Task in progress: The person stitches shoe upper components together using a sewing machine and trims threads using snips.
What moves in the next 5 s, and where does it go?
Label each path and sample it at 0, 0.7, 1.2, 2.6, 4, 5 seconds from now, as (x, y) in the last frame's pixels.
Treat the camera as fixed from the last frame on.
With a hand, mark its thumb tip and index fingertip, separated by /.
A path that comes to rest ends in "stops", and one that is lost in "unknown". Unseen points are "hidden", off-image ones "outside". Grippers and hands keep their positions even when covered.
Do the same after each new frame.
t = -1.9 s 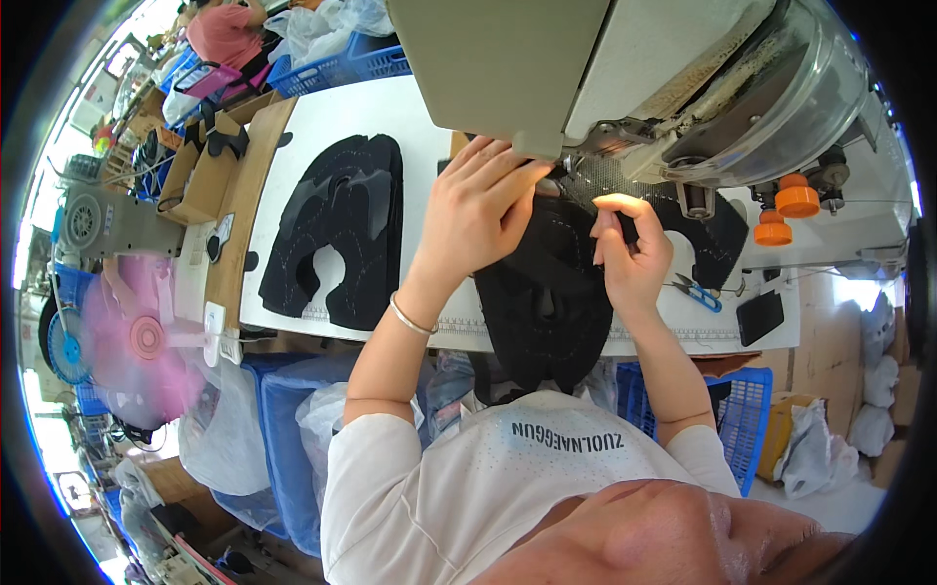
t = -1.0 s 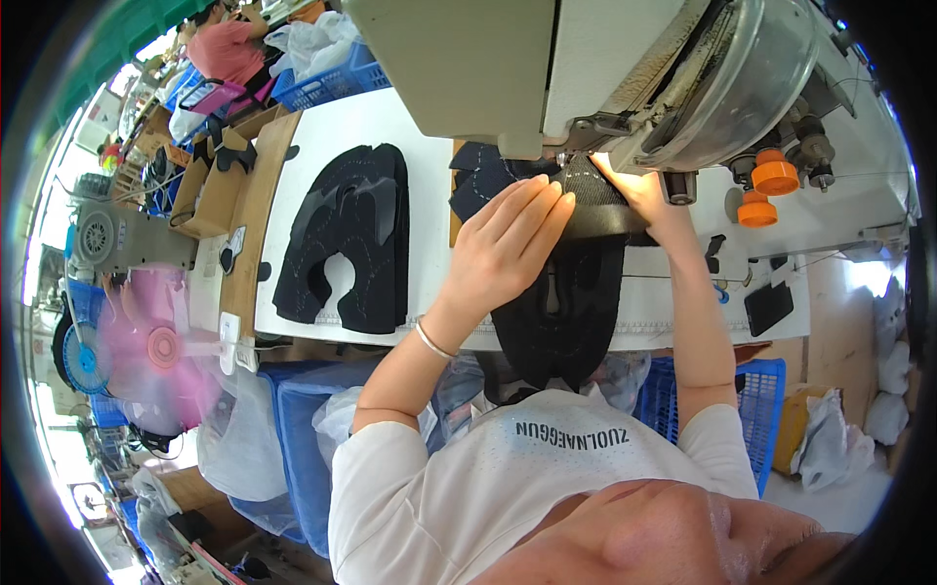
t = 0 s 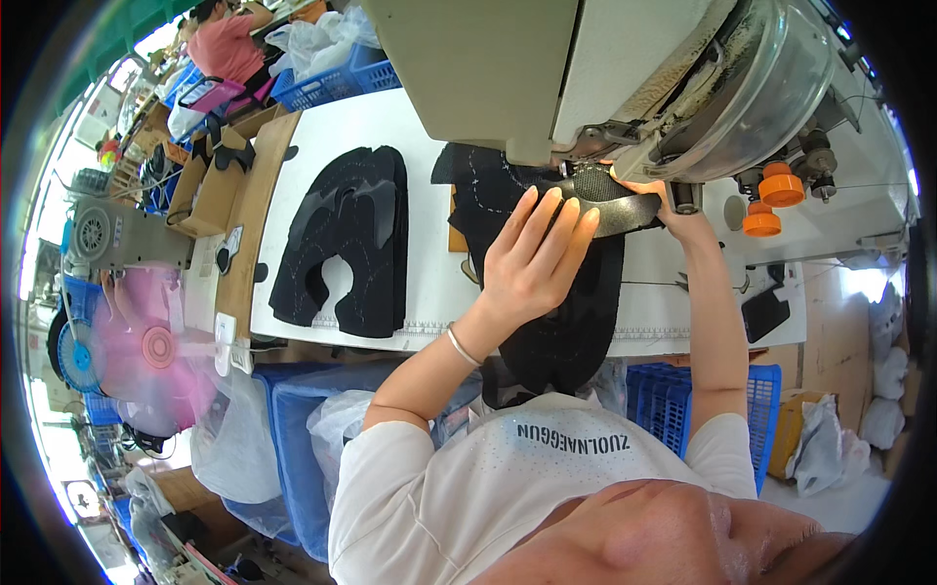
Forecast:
black shoe upper: (586, 193) (586, 186) (583, 194) (587, 213) (326, 231) (342, 231)
black shoe upper: (564, 314) (564, 314) (564, 314) (564, 314) (564, 314) (577, 257)
left hand: (571, 237)/(586, 215) (570, 219)/(584, 201) (563, 224)/(584, 205) (531, 211)/(548, 193) (269, 202)/(275, 190) (521, 231)/(516, 191)
right hand: (627, 189)/(635, 188) (644, 187)/(637, 159) (617, 195)/(620, 191) (574, 250)/(574, 227) (593, 277)/(587, 269) (597, 225)/(597, 186)

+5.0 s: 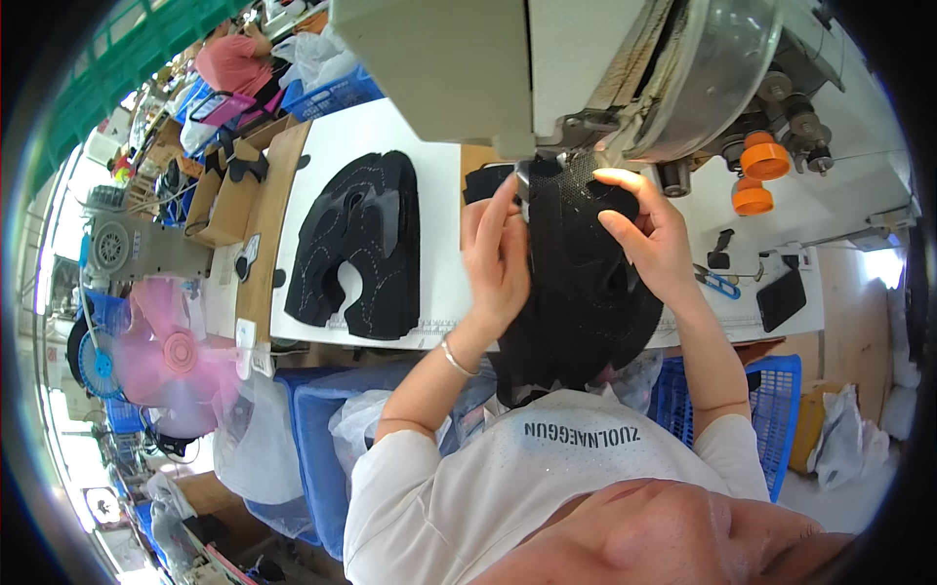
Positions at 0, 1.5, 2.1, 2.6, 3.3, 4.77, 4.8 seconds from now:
black shoe upper: (583, 249) (587, 250) (587, 239) (596, 235) (583, 214) (589, 197) (595, 196)
left hand: (528, 226)/(520, 187) (545, 238)/(557, 224) (548, 222)/(560, 204) (582, 249)/(587, 205) (578, 231)/(578, 192) (549, 248)/(573, 203) (552, 243)/(575, 196)
right hand: (602, 216)/(601, 178) (615, 197)/(620, 188) (617, 179)/(632, 182) (627, 179)/(635, 166) (622, 173)/(632, 168) (611, 170)/(616, 155) (611, 168)/(619, 153)

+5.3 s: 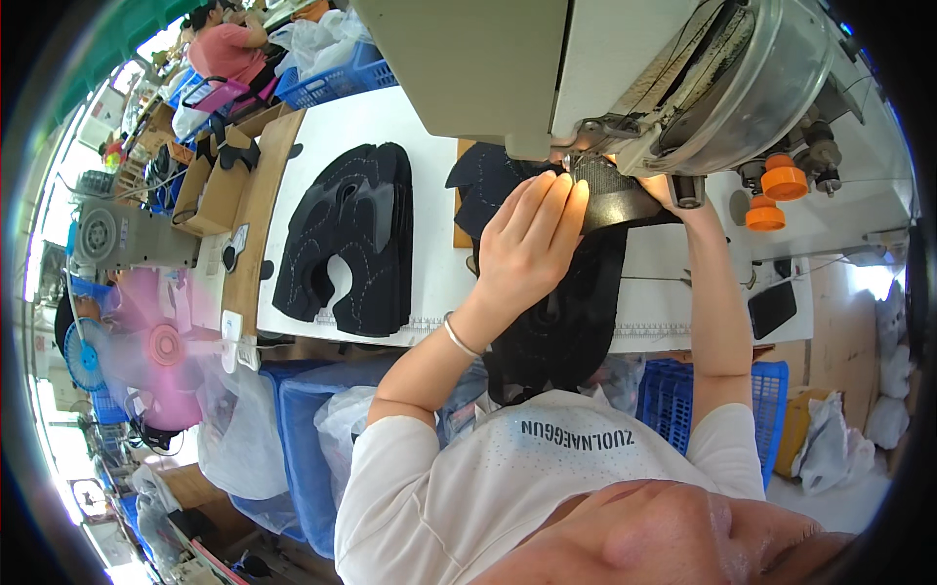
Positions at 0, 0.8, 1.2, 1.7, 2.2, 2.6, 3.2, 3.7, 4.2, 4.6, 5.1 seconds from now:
black shoe upper: (593, 193) (598, 185) (591, 182) (588, 198) (592, 202) (588, 209) (563, 195) (470, 143) (346, 235) stops
black shoe upper: (556, 312) (556, 312) (556, 312) (556, 312) (556, 312) (556, 312) (556, 312) (556, 312) (556, 312) (556, 312) (589, 263)
left hand: (566, 227)/(580, 187) (581, 220)/(591, 201) (577, 218)/(593, 194) (565, 221)/(588, 209) (546, 226)/(570, 212) (538, 213)/(554, 198) (521, 174)/(526, 157) (467, 154)/(461, 150) (281, 204)/(281, 193) (505, 266)/(487, 228) (531, 223)/(525, 185)
right hand: (619, 166)/(624, 152) (646, 177)/(650, 167) (633, 171)/(639, 169) (622, 203)/(625, 177) (592, 254)/(599, 221) (581, 259)/(582, 234) (582, 207)/(575, 194) (624, 216)/(620, 195) (591, 289)/(587, 280) (590, 283)/(585, 275) (605, 227)/(600, 190)

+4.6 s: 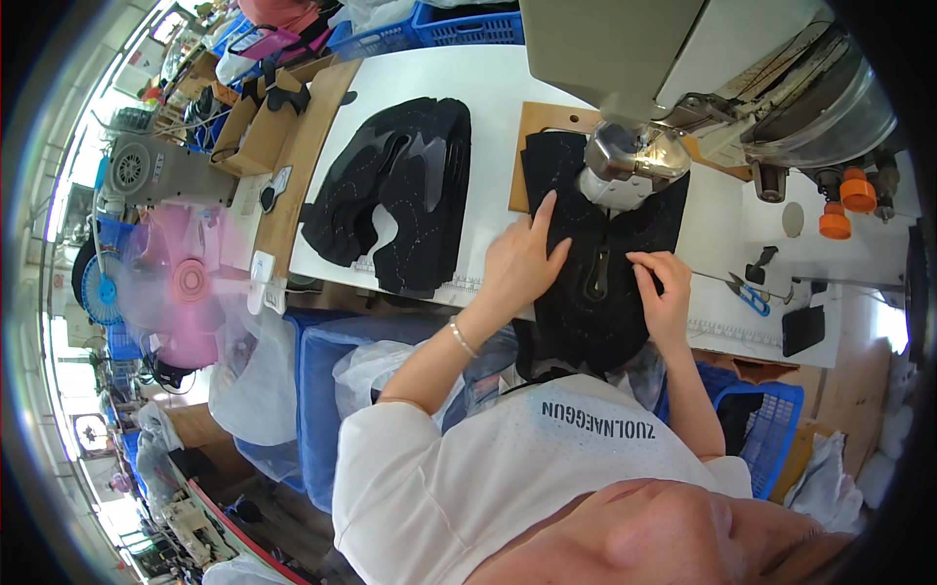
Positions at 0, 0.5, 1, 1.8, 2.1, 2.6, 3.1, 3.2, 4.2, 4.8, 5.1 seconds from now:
black shoe upper: (600, 260) (645, 243) (648, 246) (648, 243) (650, 241) (658, 234) (666, 223) (667, 220) (663, 201) (664, 176) (663, 171)
left hand: (558, 237)/(546, 197) (597, 196)/(597, 157) (611, 200)/(631, 181) (609, 204)/(629, 190) (608, 217)/(623, 205) (611, 199)/(628, 187) (651, 240)/(664, 196) (661, 244)/(667, 193) (629, 209)/(650, 176) (602, 174)/(630, 152) (601, 158)/(615, 140)
right hand: (640, 268)/(637, 259) (668, 213)/(667, 176) (678, 196)/(675, 166) (680, 188)/(680, 167) (680, 189)/(682, 178) (682, 171)/(693, 186) (688, 171)/(695, 169) (688, 171)/(693, 168) (688, 172)/(697, 173) (673, 201)/(666, 184) (666, 195)/(665, 176)

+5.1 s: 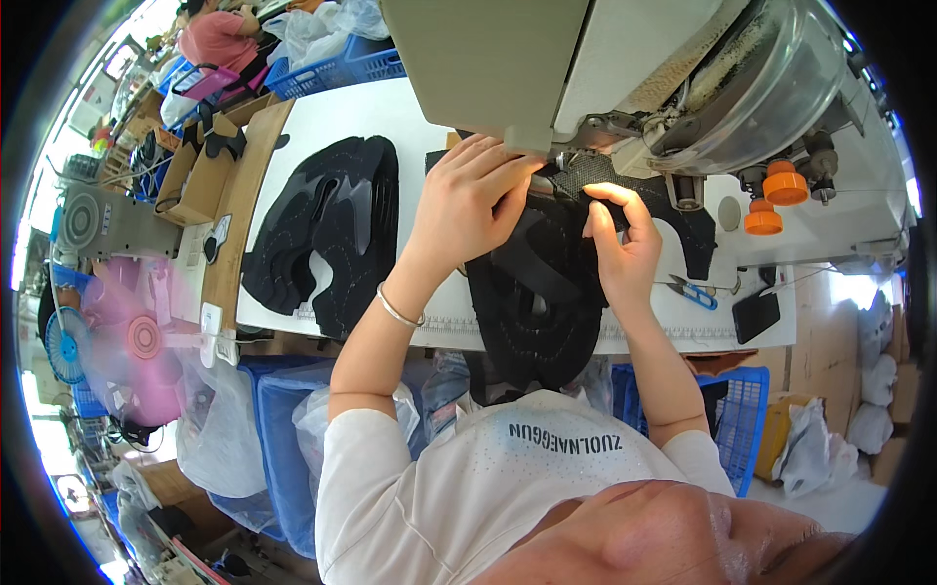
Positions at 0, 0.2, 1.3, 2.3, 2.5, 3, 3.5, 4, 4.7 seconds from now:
black shoe upper: (586, 187) (582, 193) (584, 193) (586, 183) (586, 183) (584, 199) (587, 201) (580, 206) (555, 188)
left hand: (521, 184)/(534, 163) (534, 202)/(534, 167) (543, 217)/(567, 188) (563, 213)/(584, 194) (563, 215)/(585, 196) (547, 228)/(572, 205) (536, 234)/(559, 212) (528, 215)/(549, 197) (523, 172)/(531, 156)
right hand: (592, 210)/(589, 191) (584, 212)/(594, 185) (618, 172)/(618, 159) (626, 183)/(630, 174) (625, 184)/(632, 175) (611, 206)/(609, 183) (584, 248)/(587, 216) (573, 256)/(571, 235) (574, 200)/(569, 185)

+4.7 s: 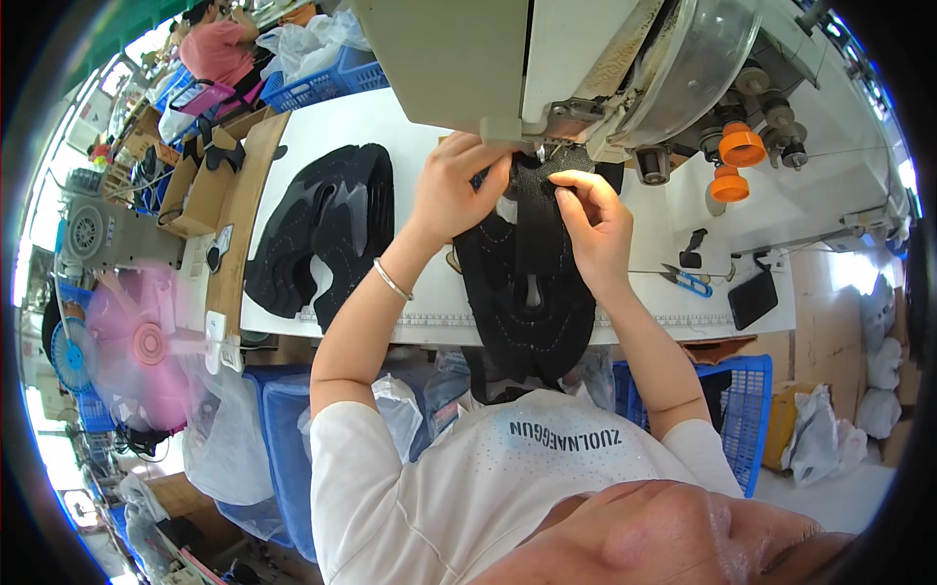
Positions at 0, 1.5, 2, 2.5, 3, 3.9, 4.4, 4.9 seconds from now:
black shoe upper: (542, 183) (328, 228) stops
black shoe upper: (531, 307) (531, 307) (564, 246) (570, 254) (567, 246) (571, 246) (580, 231) (580, 220)
left hand: (510, 169)/(518, 153) (482, 258)/(464, 217) (516, 218)/(510, 179) (529, 215)/(541, 195) (525, 205)/(538, 191) (526, 223)/(537, 209) (528, 220)/(550, 201) (581, 239)/(575, 193)
right hand: (561, 193)/(555, 179) (577, 274)/(569, 266) (585, 213)/(582, 177) (589, 196)/(590, 181) (587, 191)/(592, 183) (588, 182)/(601, 181) (597, 174)/(607, 172) (599, 173)/(604, 169)

